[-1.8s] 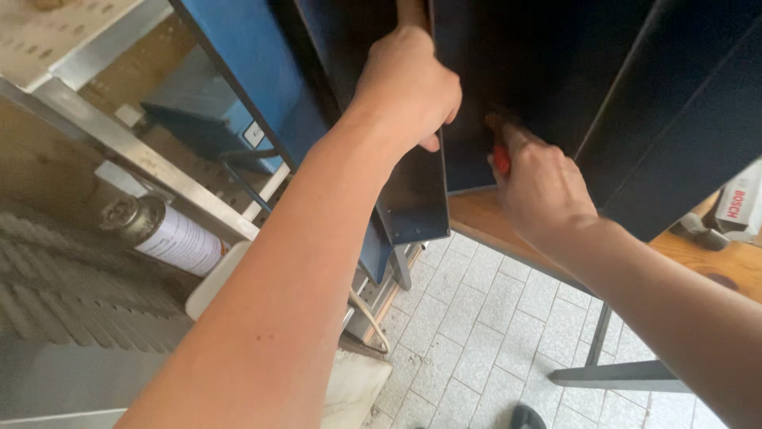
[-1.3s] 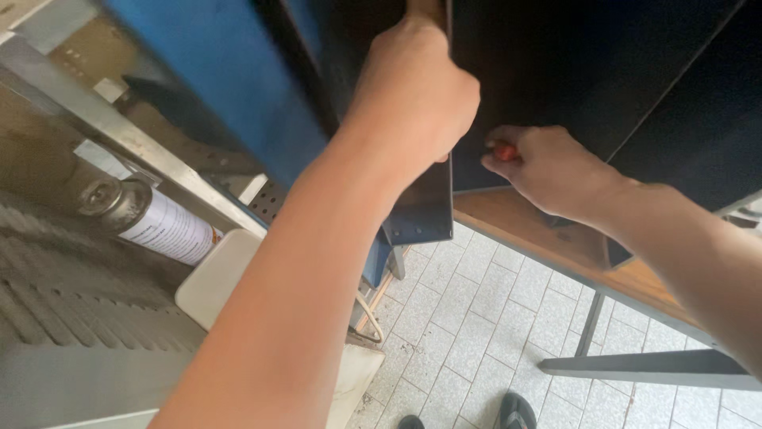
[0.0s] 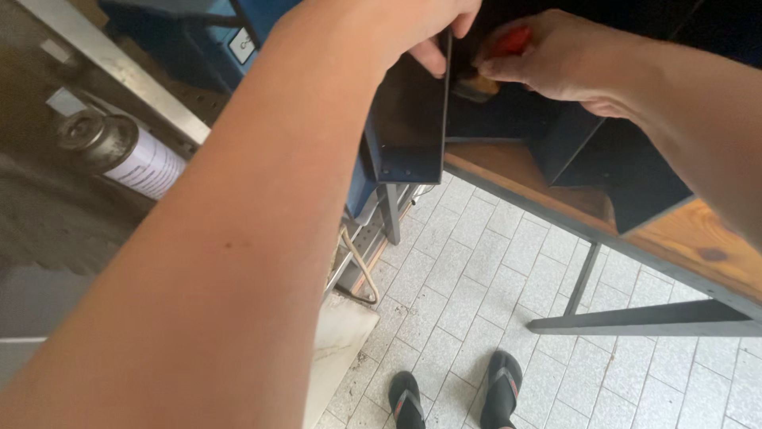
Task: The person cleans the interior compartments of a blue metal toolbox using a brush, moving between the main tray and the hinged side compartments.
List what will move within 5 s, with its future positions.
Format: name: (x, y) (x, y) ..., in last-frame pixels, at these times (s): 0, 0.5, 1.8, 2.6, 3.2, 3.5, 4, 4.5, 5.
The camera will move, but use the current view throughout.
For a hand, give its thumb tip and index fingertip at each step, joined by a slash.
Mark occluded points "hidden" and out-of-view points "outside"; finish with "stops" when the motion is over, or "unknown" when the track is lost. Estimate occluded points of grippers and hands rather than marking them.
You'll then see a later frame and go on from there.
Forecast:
blue metal cantilever toolbox: (500, 48) (484, 43) (453, 52) outside (473, 41) (465, 51) (460, 54) (451, 51) (458, 47)
wooden paintbrush with red tip: (491, 69) (518, 61) (483, 14) (470, 67) (470, 93) (503, 43) (501, 90) (470, 101) (480, 67)
left hand: (453, 31)/(442, 43) (429, 42)/(437, 11) (439, 88)/(429, 69) (434, 97)/outside (420, 100)/(401, 0) (420, 103)/(394, 6) (428, 113)/(396, 23) (427, 116)/(391, 30) (430, 112)/(402, 25)
right hand: (482, 68)/(484, 63) (486, 58)/(515, 31) (475, 11)/outside (463, 62)/(465, 55) (467, 69)/(478, 58) (480, 56)/(505, 43) (484, 70)/(503, 64) (473, 49)/(483, 42) (470, 47)/(485, 33)

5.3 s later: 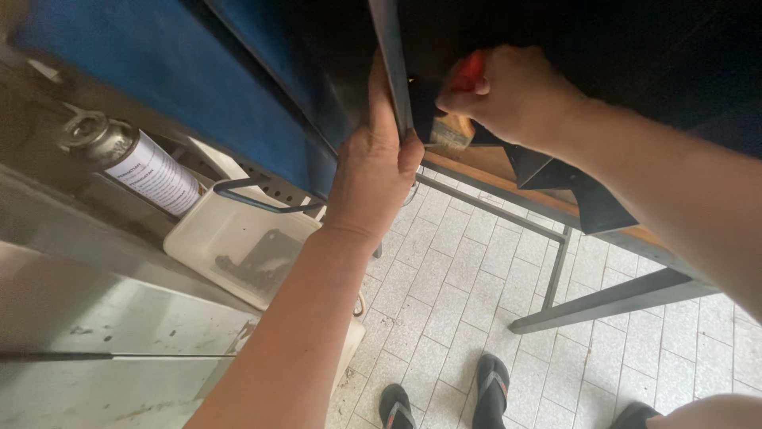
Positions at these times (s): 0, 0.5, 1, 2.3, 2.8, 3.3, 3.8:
blue metal cantilever toolbox: (441, 54) (459, 53) (469, 43) (471, 82) (466, 69) (501, 26) (548, 42)
wooden paintbrush with red tip: (458, 107) (469, 121) (486, 97) (482, 74) (495, 117) (578, 160) (681, 162)
left hand: (419, 135)/(381, 54) (420, 130)/(384, 55) (418, 128)/(395, 38) (428, 117)/(401, 33) (428, 122)/(401, 34) (431, 126)/(403, 53) (463, 109)/(446, 33)
right hand: (443, 111)/(458, 100) (460, 140)/(475, 136) (493, 113)/(517, 126) (472, 66)/(488, 48) (497, 34)/(462, 15) (547, 52)/(495, 64) (703, 56)/(655, 78)

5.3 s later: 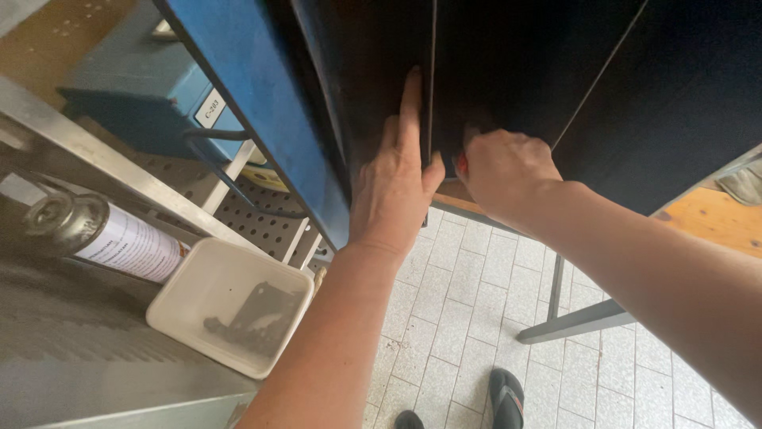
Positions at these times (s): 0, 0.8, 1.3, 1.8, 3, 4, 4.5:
blue metal cantilever toolbox: (476, 72) (475, 65) (476, 61) (453, 51) (443, 73) (428, 61) (434, 64)
wooden paintbrush with red tip: (462, 163) (478, 132) (447, 139) (454, 125) (445, 129) (445, 124) (445, 98)
left hand: (434, 153)/(408, 76) (412, 165)/(393, 74) (413, 166)/(390, 76) (414, 171)/(380, 103) (413, 180)/(377, 109) stops
right hand: (456, 165)/(486, 169) (455, 127)/(465, 142) (437, 123)/(445, 130) (453, 87)/(452, 115) (444, 95)/(445, 111) (432, 105)/(449, 129) (434, 81)/(437, 84)

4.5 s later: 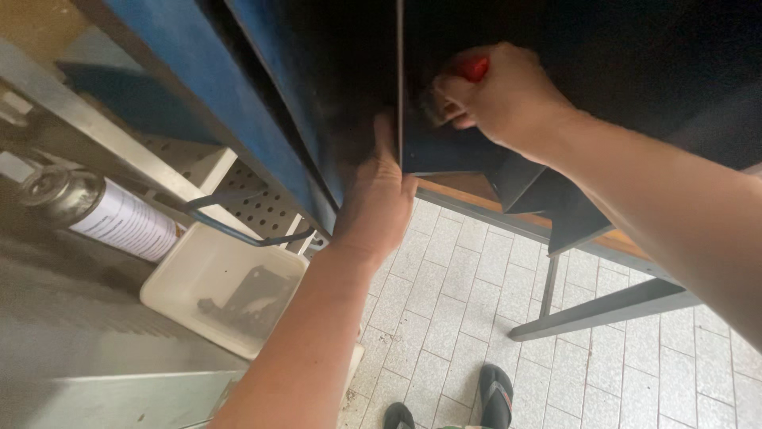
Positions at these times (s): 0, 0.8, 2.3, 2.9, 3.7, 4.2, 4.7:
blue metal cantilever toolbox: (441, 60) (443, 38) (439, 57) (439, 83) (443, 85) (441, 68) (450, 70)
wooden paintbrush with red tip: (450, 95) (442, 94) (470, 91) (462, 113) (462, 93) (472, 94) (471, 107)
right hand: (440, 78)/(443, 81) (428, 94)/(430, 85) (462, 80)/(455, 68) (465, 99)/(468, 76) (460, 90)/(473, 78) (464, 113)/(485, 105) (465, 121)/(488, 121)

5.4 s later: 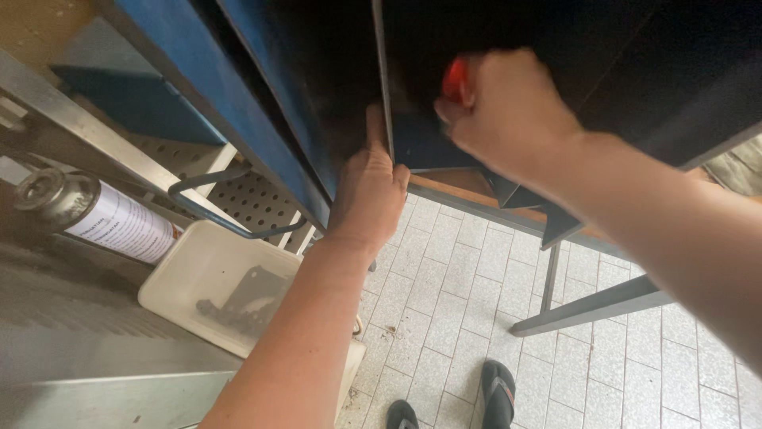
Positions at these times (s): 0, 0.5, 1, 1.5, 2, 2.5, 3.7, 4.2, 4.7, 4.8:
blue metal cantilever toolbox: (429, 66) (430, 60) (443, 58) (472, 70) (515, 37) (499, 40) (437, 46) (428, 49) (435, 75) (433, 76)
wooden paintbrush with red tip: (455, 93) (452, 87) (450, 116) (616, 100) (523, 160) (583, 144) (592, 110) (578, 84) (576, 85) (580, 79)
left hand: (401, 166)/(369, 98) (402, 166)/(371, 99) (416, 157)/(383, 86) (413, 111)/(404, 39) (424, 48)/outside (427, 27)/outside outside outside outside (405, 11)/outside
right hand: (446, 104)/(461, 107) (440, 85)/(453, 85) (450, 98)/(462, 103) outside (532, 148)/(494, 124) (520, 134)/(505, 122) (533, 49)/(549, 61) (521, 28)/(528, 35) (514, 35)/(523, 42) (514, 39)/(524, 47)

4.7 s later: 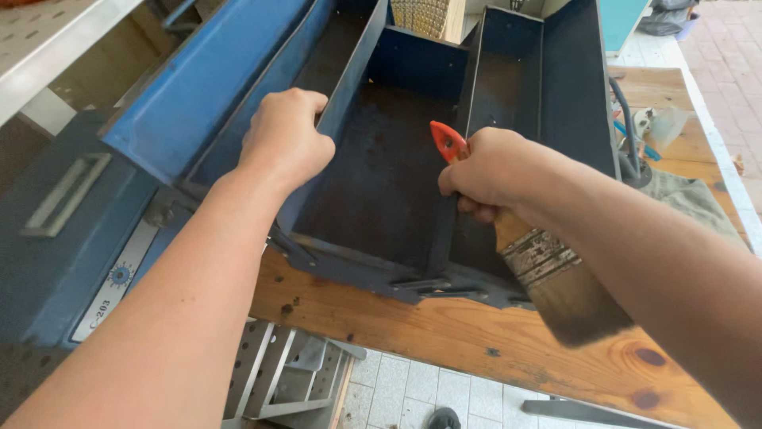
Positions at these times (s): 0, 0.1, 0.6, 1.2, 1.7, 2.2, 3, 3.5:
blue metal cantilever toolbox: (387, 161) (384, 162) (384, 159) (359, 148) stops
wooden paintbrush with red tip: (524, 238) (527, 231) (542, 206) (597, 147) (419, 194) (339, 373) (438, 421) (633, 334)
left hand: (314, 143)/(330, 122) (316, 160)/(329, 139) (328, 191)/(318, 155) (350, 287)/(335, 236) (381, 396)/(349, 328) (350, 417)/(322, 359) (356, 379)/(339, 350) (476, 329)/(455, 288)
right hand: (444, 182)/(457, 183) (446, 185)/(459, 189) (456, 141)/(470, 153) (730, 37)/(661, 83) (505, 187)/(503, 185) (341, 374)/(366, 325) (414, 424)/(408, 390) (620, 318)/(623, 293)

